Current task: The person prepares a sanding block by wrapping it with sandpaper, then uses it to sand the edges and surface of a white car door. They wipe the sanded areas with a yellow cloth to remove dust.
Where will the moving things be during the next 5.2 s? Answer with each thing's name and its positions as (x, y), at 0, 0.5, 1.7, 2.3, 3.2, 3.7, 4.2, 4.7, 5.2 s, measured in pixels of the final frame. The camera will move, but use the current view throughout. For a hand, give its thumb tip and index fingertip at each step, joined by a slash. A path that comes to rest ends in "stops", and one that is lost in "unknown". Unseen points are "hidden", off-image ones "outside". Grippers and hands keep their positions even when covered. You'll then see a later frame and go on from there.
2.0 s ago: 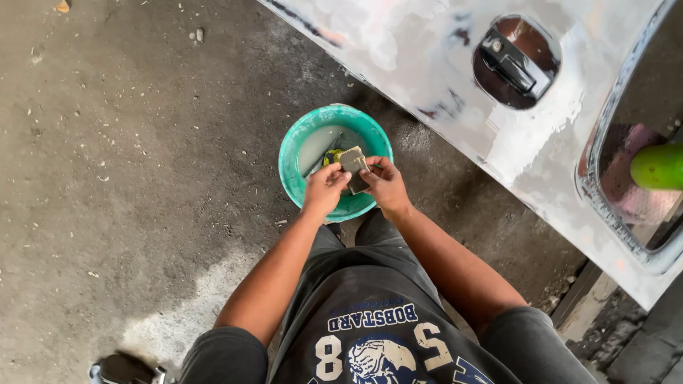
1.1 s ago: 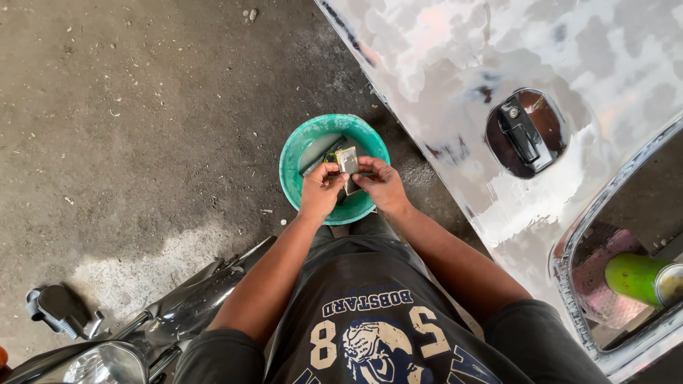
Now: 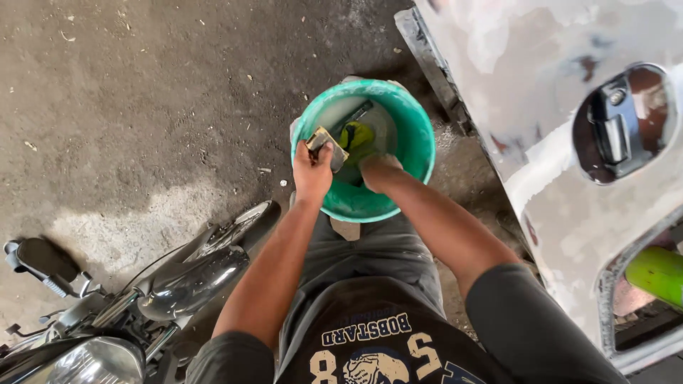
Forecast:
small black sanding block: (328, 149) (326, 148) (373, 164) (364, 165) (344, 156) (325, 155) (369, 172) (358, 172) (354, 170)
worn dark gray sandpaper: (328, 149) (323, 146) (388, 181) (384, 174) (371, 175) (381, 142) stops
yellow-backed sandpaper sheet: hidden (353, 163) (384, 190) (375, 166) (389, 170) (404, 150) (396, 163) (385, 163) (380, 164)
left hand: (328, 144)/(323, 141) (330, 144)/(327, 144) (371, 160)/(366, 146) (368, 166)/(371, 149) (367, 164)/(343, 144) (326, 150)/(329, 148) (371, 169)/(373, 160) (358, 165)/(360, 163) (357, 162)/(359, 158)
right hand: (372, 178)/(370, 173) (359, 164)/(364, 160) (381, 153)/(378, 156) (389, 145)/(376, 145) (381, 152)/(384, 156) (395, 149)/(402, 132) (404, 160)/(402, 151) (402, 156)/(399, 145) (394, 163)/(396, 148)

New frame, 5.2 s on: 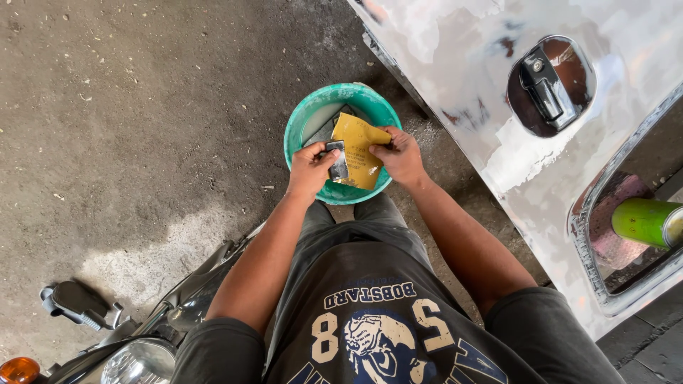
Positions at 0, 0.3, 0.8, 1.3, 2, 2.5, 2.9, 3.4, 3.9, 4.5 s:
small black sanding block: (336, 160) (337, 159) (344, 149) (350, 145) (353, 151) (354, 152) (353, 150) (356, 154) (357, 166) (354, 154)
yellow-backed sandpaper sheet: (359, 151) (357, 159) (359, 161) (371, 168) (364, 169) (360, 165) (362, 171) (359, 169) stops
left hand: (338, 152)/(339, 149) (337, 151)/(339, 147) (344, 141)/(340, 133) (356, 151)/(359, 127) (348, 152)/(348, 147) (348, 159)/(343, 153) (347, 157)/(349, 139) (344, 158)/(339, 140) (339, 148)/(335, 145) (332, 140)/(340, 146)
right hand: (371, 149)/(371, 135) (370, 148)/(370, 140) (363, 144)/(358, 136) (369, 157)/(356, 144) (363, 137)/(360, 139) (363, 151)/(361, 140) (367, 146)/(362, 145) (366, 153)/(361, 137) (369, 158)/(365, 146) (365, 145)/(369, 126)

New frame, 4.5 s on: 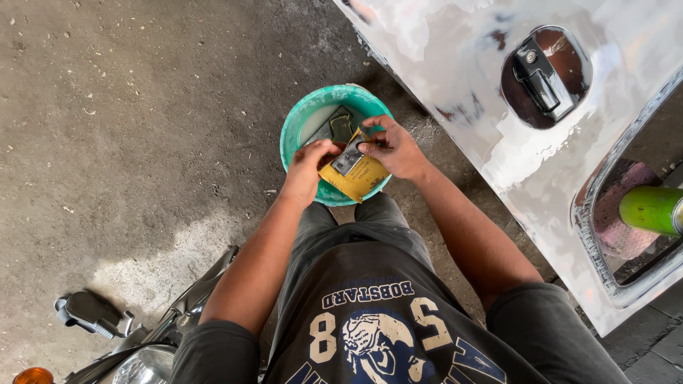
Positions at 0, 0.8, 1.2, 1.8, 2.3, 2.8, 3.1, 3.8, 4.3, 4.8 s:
yellow-backed sandpaper sheet: (355, 169) (360, 171) (362, 176) (353, 146) (350, 155) (363, 151) (367, 150) (367, 153) (361, 151) (356, 151)
left hand: (327, 143)/(336, 149) (347, 155)/(350, 159) (353, 161)/(354, 159) (348, 152)/(345, 148) (348, 155)/(352, 151) (345, 148)/(346, 142) (344, 144)/(349, 140) (344, 147)/(351, 148) (343, 146)/(342, 152) (351, 150)/(356, 144)
right hand: (361, 147)/(364, 128) (367, 133)/(361, 135) (358, 141)/(361, 139) (352, 155)/(359, 146) (353, 157)/(367, 141) (367, 150)/(367, 136) (365, 147)/(368, 135) (362, 152)/(366, 139) stops

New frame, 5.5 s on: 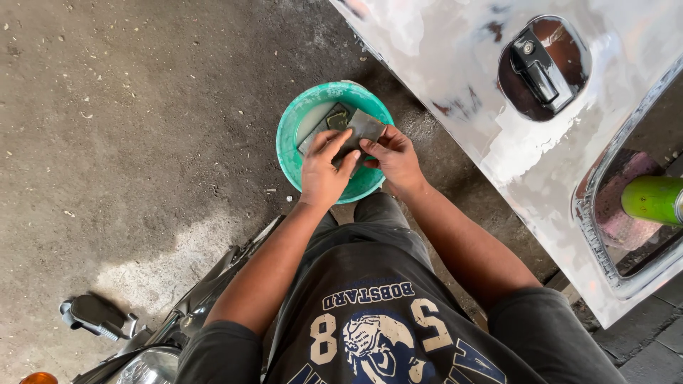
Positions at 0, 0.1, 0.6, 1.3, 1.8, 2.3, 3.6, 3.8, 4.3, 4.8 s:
small black sanding block: (357, 142) (357, 141) (360, 150) (360, 151) (351, 137) (365, 153) (513, 186) (541, 217) (557, 216) (544, 202)
yellow-backed sandpaper sheet: (361, 137) (361, 135) (361, 147) (360, 151) (351, 135) (365, 153) (514, 185) (541, 216) (557, 215) (544, 200)
yellow cloth: hidden hidden hidden (330, 135) (333, 154) (335, 168) (492, 136) (511, 163) (538, 164) (568, 130)
left hand: (357, 154)/(350, 130) (358, 154)/(350, 129) (356, 154)/(352, 137) (352, 158)/(354, 156) (326, 151)/(324, 145) (335, 180)/(326, 176) (500, 147)/(505, 128) (515, 181)/(524, 156) (540, 164)/(550, 160) (569, 126)/(583, 122)
right hand: (365, 140)/(372, 140) (365, 141)/(371, 138) (366, 143)/(364, 136) (364, 152)/(364, 142) (352, 143)/(355, 142) (354, 149)/(360, 150) (505, 192)/(512, 192) (531, 219)/(538, 222) (545, 223)/(559, 221) (535, 211)/(547, 205)

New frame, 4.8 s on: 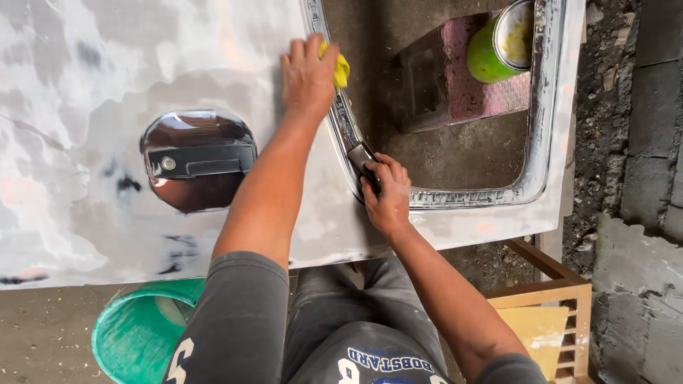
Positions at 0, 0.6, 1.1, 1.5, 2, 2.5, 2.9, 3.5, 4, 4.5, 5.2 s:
small black sanding block: (365, 165) (361, 159) (344, 135) (344, 135) (347, 109) (336, 71) (339, 99) (333, 93) (332, 53) (334, 61) (339, 99)
yellow-backed sandpaper sheet: (364, 163) (360, 155) (343, 133) (343, 133) (346, 107) (334, 69) (338, 97) (332, 91) (331, 51) (334, 59) (339, 96)
yellow cloth: (335, 67) (329, 56) (270, 98) (258, 73) (299, 39) (285, 73) (285, 81) (283, 78) stops
left hand: (326, 68)/(335, 50) (325, 48)/(330, 39) (267, 107)/(260, 87) (270, 72)/(249, 49) (307, 53)/(297, 22) (298, 88)/(284, 52) stops
right hand: (365, 181)/(370, 166) (362, 174)/(363, 158) (351, 150)/(355, 130) (354, 142)/(352, 134) (351, 116)/(356, 113) (340, 74)/(348, 72) (341, 105)/(352, 103) (335, 96)/(345, 90) (333, 58)/(342, 55) (333, 65)/(343, 63) (340, 101)/(348, 101)

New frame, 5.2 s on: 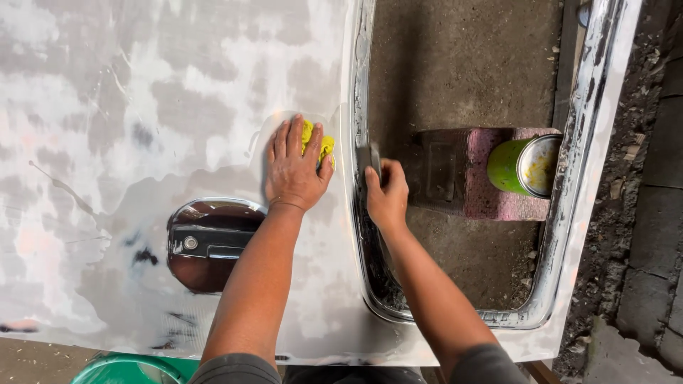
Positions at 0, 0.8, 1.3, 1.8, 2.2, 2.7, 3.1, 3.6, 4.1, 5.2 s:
small black sanding block: (368, 166) (367, 138) (368, 138) (367, 130) (363, 112) (367, 104) (369, 128) (362, 155) (361, 163) (366, 126)
yellow-backed sandpaper sheet: (368, 164) (367, 135) (367, 135) (366, 128) (362, 109) (366, 102) (368, 126) (360, 152) (360, 161) (365, 124)
right hand: (369, 170)/(377, 168) (364, 141)/(376, 139) (365, 141)/(376, 138) (363, 136)/(376, 132) (362, 118)/(374, 117) (365, 106)/(377, 107) (367, 131)/(379, 130) (359, 159)/(372, 155) (358, 167)/(370, 164) (365, 131)/(378, 129)

